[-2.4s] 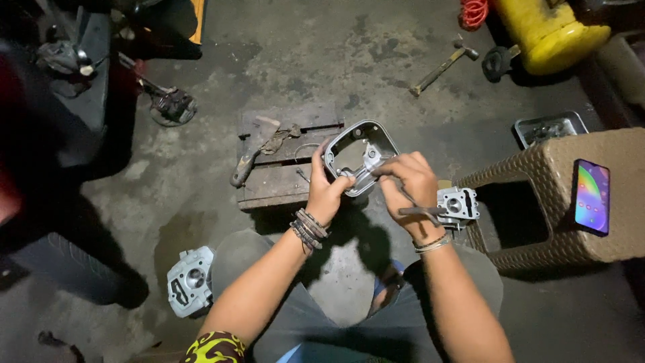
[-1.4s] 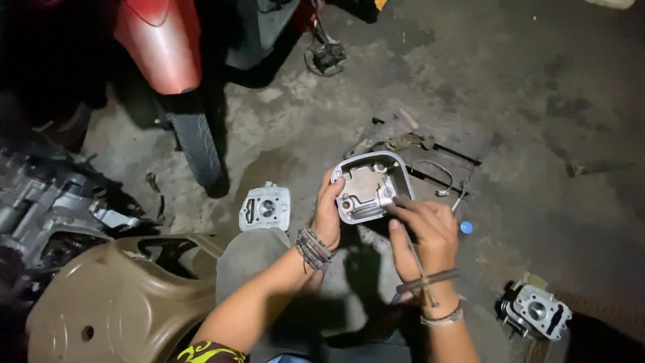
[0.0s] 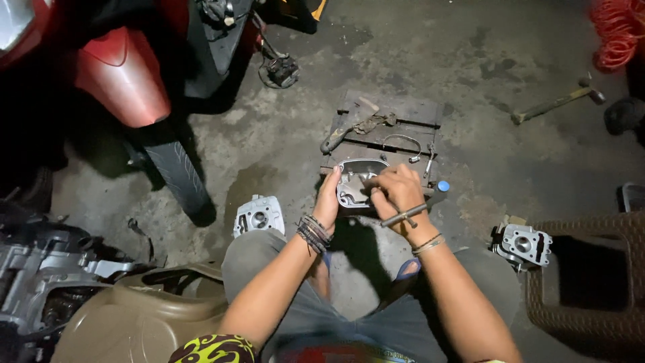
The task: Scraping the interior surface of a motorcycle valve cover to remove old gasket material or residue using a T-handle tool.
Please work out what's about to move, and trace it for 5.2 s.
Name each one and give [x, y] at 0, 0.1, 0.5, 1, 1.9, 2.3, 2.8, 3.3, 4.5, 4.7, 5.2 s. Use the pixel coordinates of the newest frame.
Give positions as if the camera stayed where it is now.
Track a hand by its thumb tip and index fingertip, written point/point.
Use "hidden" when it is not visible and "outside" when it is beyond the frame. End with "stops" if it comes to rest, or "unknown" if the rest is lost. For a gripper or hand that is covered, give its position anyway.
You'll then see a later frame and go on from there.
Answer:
silver metal valve cover: [360, 184] [362, 185] [367, 189] [367, 194] [365, 192] [363, 188] [363, 188] [362, 185] [357, 178] stops
metal T-handle tool: [399, 212] [405, 205] [424, 179] [415, 184] [418, 184] [412, 184] [413, 184] [413, 186] [395, 221] [396, 212] [407, 209]
left hand: [340, 167]/[349, 167] [342, 169]/[349, 167] [343, 170]/[351, 170] [351, 177]/[355, 176] [347, 173]/[354, 176] [347, 172]/[351, 177] [344, 172]/[347, 174] [342, 174]/[345, 175] [330, 177]/[335, 158] [331, 174]/[339, 165] [329, 175]/[337, 165]
right hand: [373, 192]/[368, 187] [378, 188]/[375, 181] [397, 179]/[395, 168] [392, 179]/[390, 171] [395, 179]/[390, 169] [391, 176]/[389, 171] [393, 174]/[390, 169] [390, 176]/[390, 170] [370, 197]/[361, 197] [364, 189]/[355, 186] [373, 192]/[364, 169]

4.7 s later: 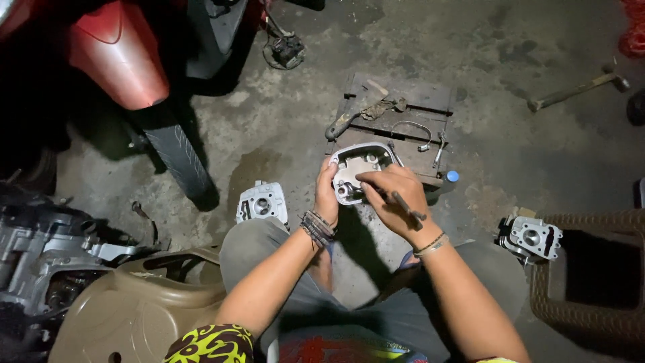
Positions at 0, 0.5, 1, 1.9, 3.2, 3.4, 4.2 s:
metal T-handle tool: [401, 205] [413, 202] [405, 212] [396, 216] [389, 216] [389, 216] [395, 214]
left hand: [334, 164]/[342, 155] [332, 164]/[341, 154] [328, 166]/[335, 153] [323, 166]/[332, 150] stops
right hand: [368, 181]/[358, 177] [377, 183]/[368, 159] [369, 186]/[355, 172] [363, 191]/[348, 187] [357, 194]/[345, 187] [357, 193]/[343, 190] [362, 189]/[347, 185]

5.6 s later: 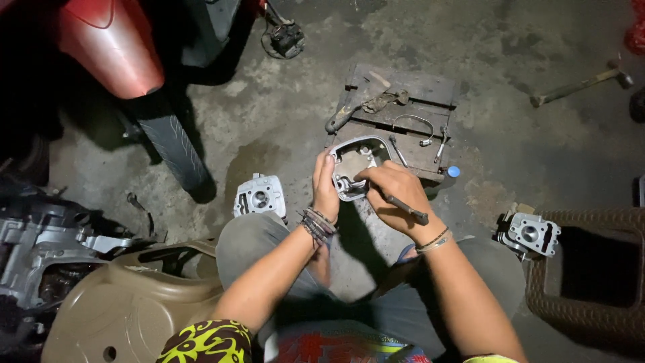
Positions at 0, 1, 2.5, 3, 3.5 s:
silver metal valve cover: [360, 166] [357, 162] [359, 168] [360, 170] [369, 185]
left hand: [330, 157]/[338, 147] [327, 154]/[337, 152] [332, 158]/[341, 148] [335, 158]/[343, 148] [351, 164]/[361, 160]

